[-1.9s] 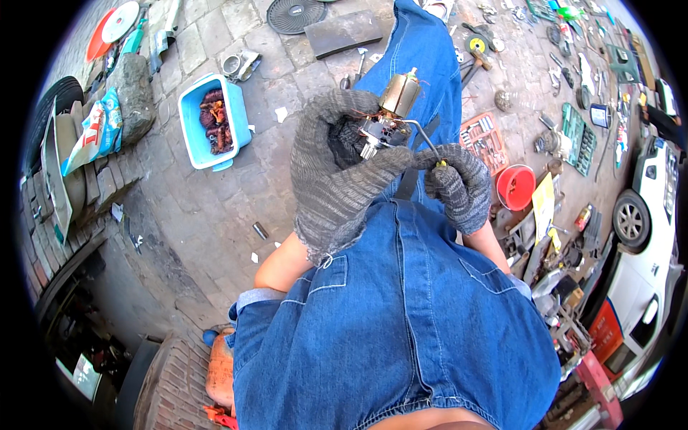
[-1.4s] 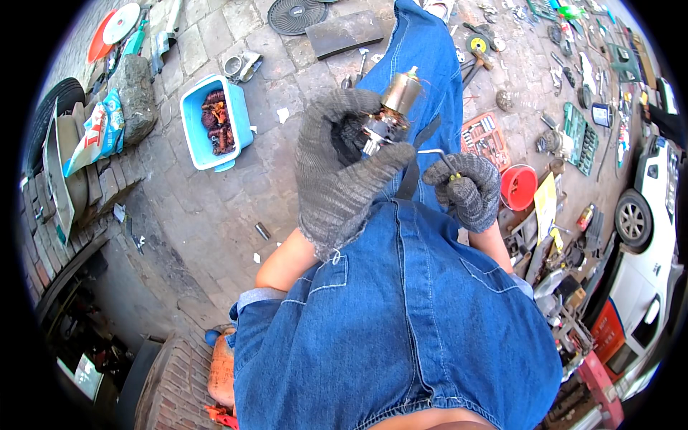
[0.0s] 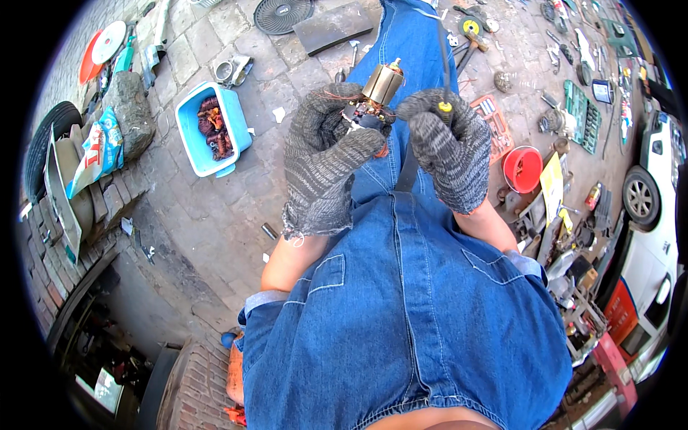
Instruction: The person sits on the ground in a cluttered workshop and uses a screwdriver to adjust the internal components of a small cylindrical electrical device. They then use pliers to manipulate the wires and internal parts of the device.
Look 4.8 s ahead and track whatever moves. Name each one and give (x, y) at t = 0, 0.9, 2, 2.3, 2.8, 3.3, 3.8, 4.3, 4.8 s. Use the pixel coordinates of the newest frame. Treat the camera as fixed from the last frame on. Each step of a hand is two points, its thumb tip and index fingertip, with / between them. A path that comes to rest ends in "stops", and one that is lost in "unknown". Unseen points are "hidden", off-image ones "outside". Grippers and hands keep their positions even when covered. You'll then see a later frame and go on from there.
small cylindrical motor armature: (377, 97) (384, 102) (392, 98) (314, 82) (375, 90) (388, 81) (398, 73) (407, 67) (439, 41)
black and yellow hook-tipped screwdriver: (445, 73) (454, 73) (452, 120) (437, 88) (379, 178) (365, 176) (352, 175) (411, 149) (411, 149)
left hand: (383, 134)/(356, 93) (398, 142)/(364, 102) (368, 101)/(381, 85) (291, 100)/(317, 72) (393, 108)/(384, 86) (536, 274)/(547, 262) (549, 259)/(553, 248) (398, 51)/(417, 59) (432, 33)/(440, 35)
right hand: (413, 118)/(408, 113) (423, 110)/(415, 107) (456, 83)/(433, 76) (447, 120)/(441, 111) (395, 183)/(390, 165) (393, 185)/(385, 166) (381, 172)/(370, 162) (449, 148)/(444, 136) (430, 100)/(439, 110)

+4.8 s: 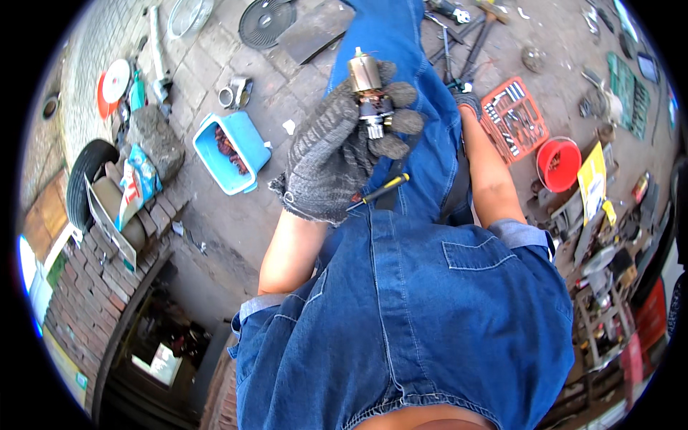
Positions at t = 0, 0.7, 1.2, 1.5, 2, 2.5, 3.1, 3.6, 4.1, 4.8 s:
small cylindrical motor armature: (369, 92) (361, 69) (345, 101) (349, 118) (350, 198) (304, 201) (320, 204) (330, 204) (330, 209) (337, 197)
green-handled long-nose pliers: (460, 86) (458, 80) (473, 89) (542, 139) (555, 310) hidden (336, 300) (346, 291) (334, 300) (332, 292)
thin copper wire strand: hidden (404, 76) (386, 110) (390, 128) (391, 222) (343, 220) (347, 229) (353, 232) (352, 237) (362, 233)
left hand: (342, 101)/(381, 68) (382, 91)/(366, 54) (363, 126)/(352, 80) (369, 149)/(364, 96) (364, 258)/(367, 161) (317, 253)/(324, 169) (323, 242)/(324, 182) (333, 246)/(325, 184) (335, 253)/(330, 188) (345, 236)/(335, 177)
right hand: (450, 85)/(464, 93) (450, 89)/(460, 99) (471, 98)/(473, 97) (523, 152)/(530, 121) (569, 238)/(575, 212) unknown

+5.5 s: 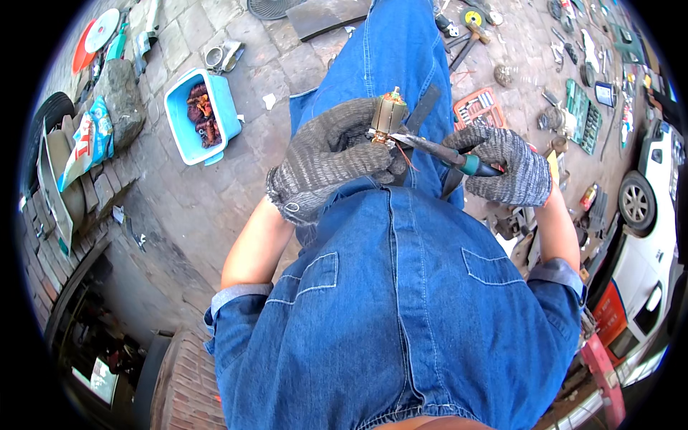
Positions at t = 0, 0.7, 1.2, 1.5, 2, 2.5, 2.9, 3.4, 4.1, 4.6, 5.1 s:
small cylindrical motor armature: (388, 118) (394, 116) (402, 122) (405, 123) (393, 117) (395, 120) (406, 121) (384, 133) (404, 100) (412, 83) (414, 84)
green-handled long-nose pliers: (456, 159) (458, 155) (457, 158) (462, 162) (460, 149) (461, 161) (464, 161) (443, 176) (461, 149) (474, 163) (481, 162)
thin copper wire strand: (406, 158) (409, 150) (413, 158) (416, 158) (411, 158) (407, 159) hidden hidden hidden hidden (418, 124)
left hand: (390, 154)/(390, 109) (395, 146)/(399, 104) (400, 152)/(409, 111) (404, 156)/(415, 114) (400, 154)/(386, 107) (397, 155)/(399, 113) (409, 158)/(405, 110) (363, 93)/(397, 107) (421, 83)/(429, 85) (412, 73)/(430, 59) (411, 66)/(436, 58)
right hand: (471, 192)/(463, 167) (471, 186)/(460, 162) (471, 188)/(459, 168) (470, 194)/(459, 170) (477, 176)/(477, 158) (470, 186)/(466, 167) (473, 190)/(469, 170) (456, 205)/(451, 193) (466, 181)/(467, 174) (473, 209)/(473, 173) (480, 203)/(473, 163)

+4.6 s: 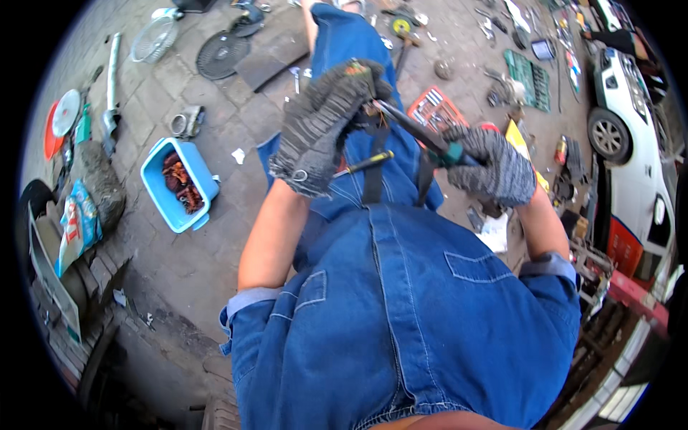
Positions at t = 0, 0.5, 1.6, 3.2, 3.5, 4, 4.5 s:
small cylindrical motor armature: (362, 91) (364, 90) (330, 128) (296, 147) (309, 136) (299, 139) (271, 143)
green-handled long-nose pliers: (436, 144) (442, 140) (397, 156) (395, 163) (398, 168) (393, 170) (403, 151)
thin copper wire strand: hidden (377, 123) hidden (350, 154) (362, 154) (338, 137) (343, 121)
left hand: (360, 82)/(371, 69) (357, 74)/(375, 66) (318, 103)/(334, 104) (314, 145)/(312, 138) (329, 138)/(327, 131) (331, 135)/(315, 132) (301, 135)/(288, 131)
right hand: (450, 182)/(439, 154) (454, 174)/(436, 144) (415, 185)/(409, 177) (405, 186)/(400, 171) (407, 193)/(399, 186) (410, 191)/(414, 197) (423, 167)/(411, 176)

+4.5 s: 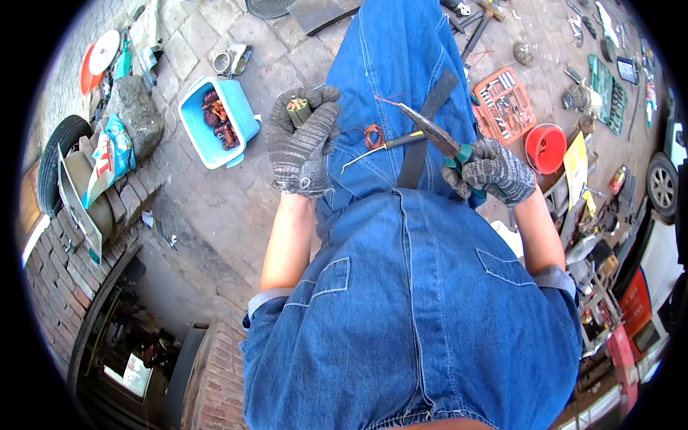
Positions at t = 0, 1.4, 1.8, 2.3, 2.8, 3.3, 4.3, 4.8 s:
small cylindrical motor armature: (300, 112) (340, 101) (356, 129) (344, 150) (348, 151) (349, 144) (369, 137) (354, 117)
green-handled long-nose pliers: (451, 147) (477, 129) (450, 165) (445, 175) (447, 174) (442, 167) (439, 183) (434, 179)
thin copper wire strand: (387, 101) (389, 87) stops
left hand: (336, 107)/(321, 100) (359, 92)/(361, 86) (302, 94)/(381, 97) (299, 102)/(386, 124) (320, 117)/(379, 129) (324, 116)/(373, 122) (367, 110)/(381, 117) (329, 85)/(369, 96)
right hand: (467, 176)/(453, 176) (476, 164)/(464, 139) (454, 205)/(446, 167) (455, 215)/(442, 175) (456, 207)/(448, 179) (455, 200)/(455, 176) (440, 207)/(438, 189) (437, 205)/(437, 188)

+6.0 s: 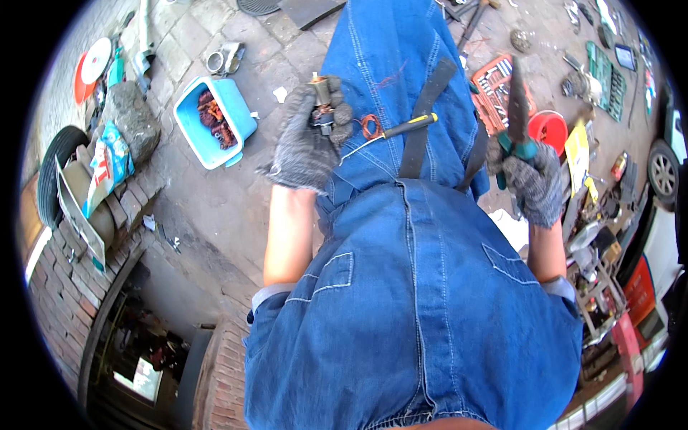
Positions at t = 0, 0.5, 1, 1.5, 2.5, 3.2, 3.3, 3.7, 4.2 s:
small cylindrical motor armature: (323, 103) (370, 115) (345, 114) (311, 145) (303, 138) (330, 109) (344, 100) (377, 85) (358, 77)
green-handled long-nose pliers: (518, 131) (468, 147) (469, 141) (442, 147) (418, 165) (446, 128) (445, 125) (443, 123) (454, 122)
left hand: (313, 85)/(338, 80) (399, 114)/(389, 81) (372, 113)/(361, 101) (359, 131)/(343, 110) (327, 118)/(310, 104) (352, 103)/(342, 84) (364, 97)/(354, 80) (391, 90)/(380, 74) (378, 77)/(381, 70)
right hand: (501, 165)/(493, 154) (468, 186)/(462, 178) (470, 172)/(461, 169) (440, 178)/(436, 158) (419, 197)/(416, 189) (456, 155)/(447, 165) (454, 149)/(448, 160) (453, 147)/(443, 154) (455, 156)/(443, 151)

